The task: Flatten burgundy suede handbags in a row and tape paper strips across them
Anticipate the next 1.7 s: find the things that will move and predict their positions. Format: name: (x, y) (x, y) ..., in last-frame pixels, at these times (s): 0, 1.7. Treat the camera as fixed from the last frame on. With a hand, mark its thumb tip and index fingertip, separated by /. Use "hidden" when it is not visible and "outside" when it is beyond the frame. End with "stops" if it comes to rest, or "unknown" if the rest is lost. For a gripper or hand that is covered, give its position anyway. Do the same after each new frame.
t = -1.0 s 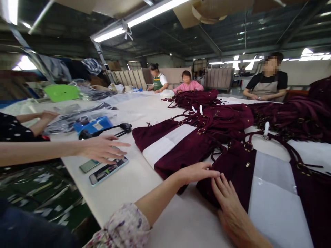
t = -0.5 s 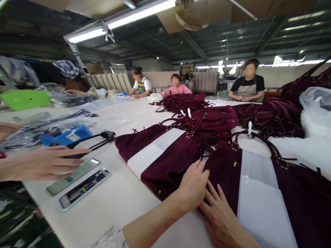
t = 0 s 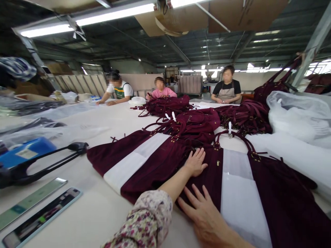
left hand: (208, 166)/(206, 154) (184, 173)/(187, 168)
right hand: (191, 222)/(177, 199) (285, 181)/(282, 183)

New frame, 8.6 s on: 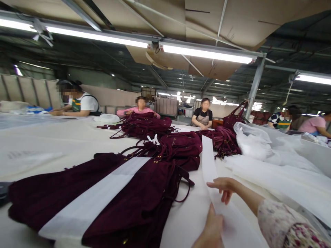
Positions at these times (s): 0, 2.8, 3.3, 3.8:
burgundy suede handbag: (179, 145) (194, 167) (248, 127) hidden
long white paper strip: (214, 185) (223, 160) (222, 191) (224, 190)
right hand: (206, 185)/(216, 183) (212, 160)/(211, 165) (255, 82)/(254, 78) unknown

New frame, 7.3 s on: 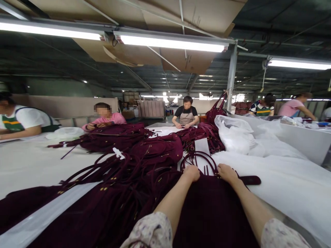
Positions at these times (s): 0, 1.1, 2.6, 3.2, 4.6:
left hand: (205, 174)/(202, 171) (209, 173)/(203, 164) (214, 180)/(213, 182) (206, 170)/(203, 160) (198, 145)/(195, 142)
right hand: (219, 167)/(218, 171) (220, 163)/(219, 160) (215, 164)/(214, 162) (224, 151)/(223, 148) outside

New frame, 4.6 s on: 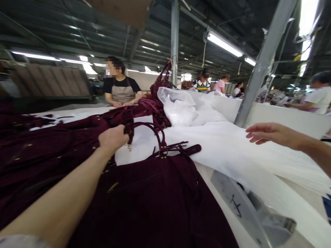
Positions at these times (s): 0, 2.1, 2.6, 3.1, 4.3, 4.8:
burgundy suede handbag: (145, 210) (154, 180) (155, 182) (148, 194) (145, 210) (149, 210)
small white paper tie: hidden hidden (235, 141) (236, 138) (143, 122) (146, 126)
left hand: (130, 135)/(126, 131) (151, 135)/(152, 131) (151, 136)/(151, 132) (150, 140)/(150, 134) (146, 134)/(150, 124) (147, 128)/(146, 132)

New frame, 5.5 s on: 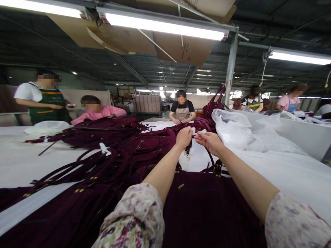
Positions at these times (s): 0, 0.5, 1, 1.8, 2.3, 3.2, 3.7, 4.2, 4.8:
burgundy suede handbag: (207, 209) (206, 208) (205, 208) (204, 208) (205, 209) (204, 208) (206, 211) (205, 222) outside
small white paper tie: (198, 133) (197, 130) (198, 133) (199, 134) (198, 134) (198, 135) (200, 128) (194, 144) (195, 145)
left hand: (192, 131)/(193, 134) (195, 128)/(197, 130) (194, 131)/(199, 131) (193, 133)/(197, 133) (194, 133)/(198, 133) (193, 134)/(197, 134) (194, 138)/(200, 136) (187, 155)/(191, 154) outside
right hand: (199, 135)/(200, 133) (196, 132)/(198, 134) (195, 133)/(198, 135) (198, 135)/(199, 133) (197, 133)/(198, 135) (198, 133)/(197, 133) (200, 123)/(199, 122) (208, 120)/(207, 121) outside

